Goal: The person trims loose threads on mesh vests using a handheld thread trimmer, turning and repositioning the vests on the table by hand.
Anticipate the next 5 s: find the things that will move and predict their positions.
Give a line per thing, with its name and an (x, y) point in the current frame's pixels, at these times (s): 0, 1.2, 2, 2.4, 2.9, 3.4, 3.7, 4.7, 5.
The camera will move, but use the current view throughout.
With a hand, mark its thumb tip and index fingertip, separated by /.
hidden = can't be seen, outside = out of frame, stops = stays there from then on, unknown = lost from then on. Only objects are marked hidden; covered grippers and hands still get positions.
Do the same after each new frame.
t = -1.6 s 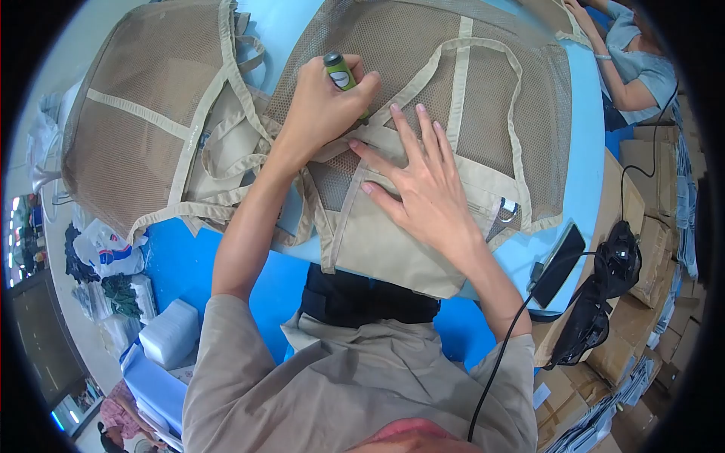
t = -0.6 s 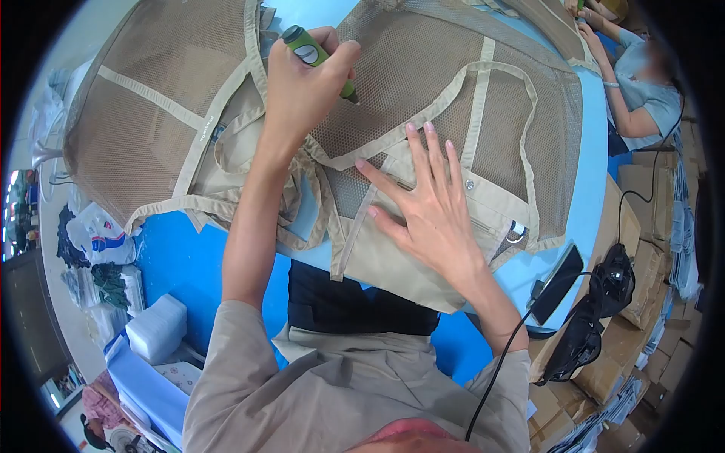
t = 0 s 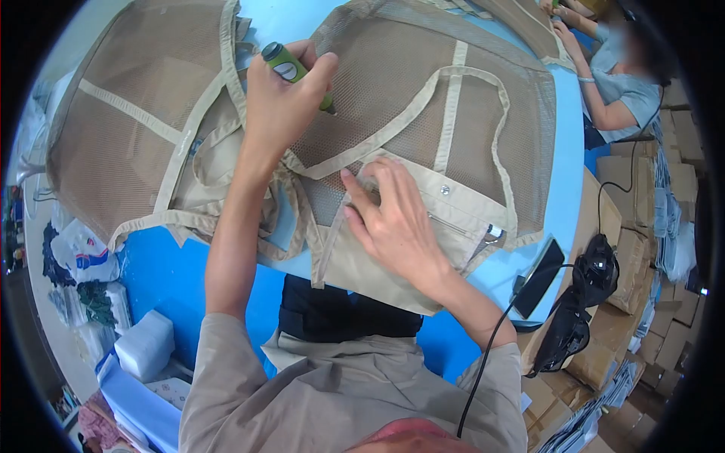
green handheld thread trimmer: (296, 75) (364, 107) (372, 114) (362, 106) stops
left hand: (332, 58)/(320, 82) (396, 100)/(379, 111) (398, 103)/(381, 113) (399, 101)/(381, 111) (397, 102)/(378, 112) (401, 103)/(382, 113) (400, 102)/(381, 112) (403, 107)/(384, 116) (405, 108)/(384, 115)
right hand: (352, 212)/(352, 174) (357, 198)/(381, 138) stops

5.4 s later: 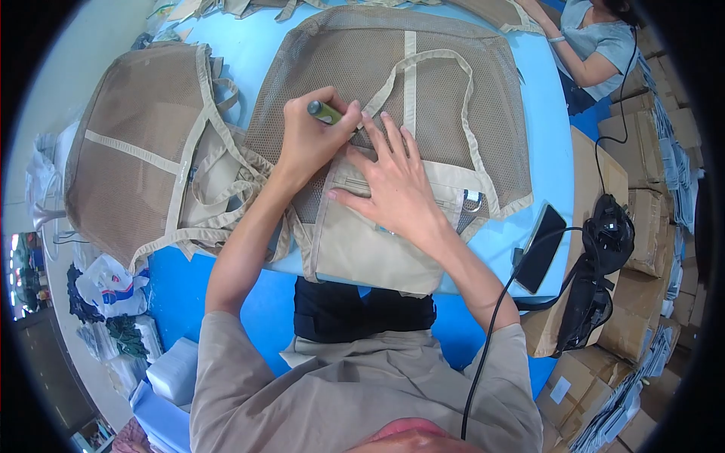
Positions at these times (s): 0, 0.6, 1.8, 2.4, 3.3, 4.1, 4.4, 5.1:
green handheld thread trimmer: (330, 114) (323, 111) (323, 116) (325, 117) (456, 146) (455, 154) (470, 180) (471, 174)
left hand: (356, 103)/(342, 116) (351, 102)/(337, 114) (348, 101)/(336, 115) (351, 104)/(332, 116) (483, 131)/(470, 149) (480, 137)/(468, 160) (496, 182)/(480, 187) (492, 178)/(475, 181)

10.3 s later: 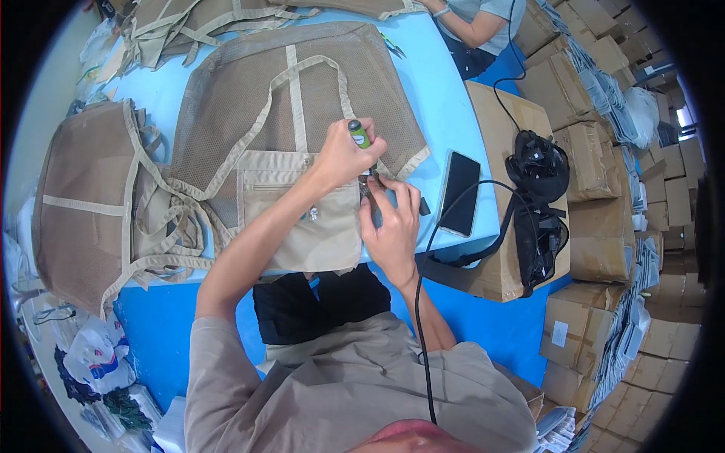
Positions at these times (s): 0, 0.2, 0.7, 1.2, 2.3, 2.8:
green handheld thread trimmer: (361, 138) (361, 139) (358, 144) (357, 144) (338, 129) (334, 128)
small dark trimmer cap: (424, 206) (424, 206) (424, 207) (396, 285) (534, 247) hidden
left hand: (382, 141)/(365, 148) (384, 140)/(368, 146) (384, 135)/(369, 146) (383, 134)/(366, 147) (361, 110)/(351, 127) (357, 109)/(347, 127)

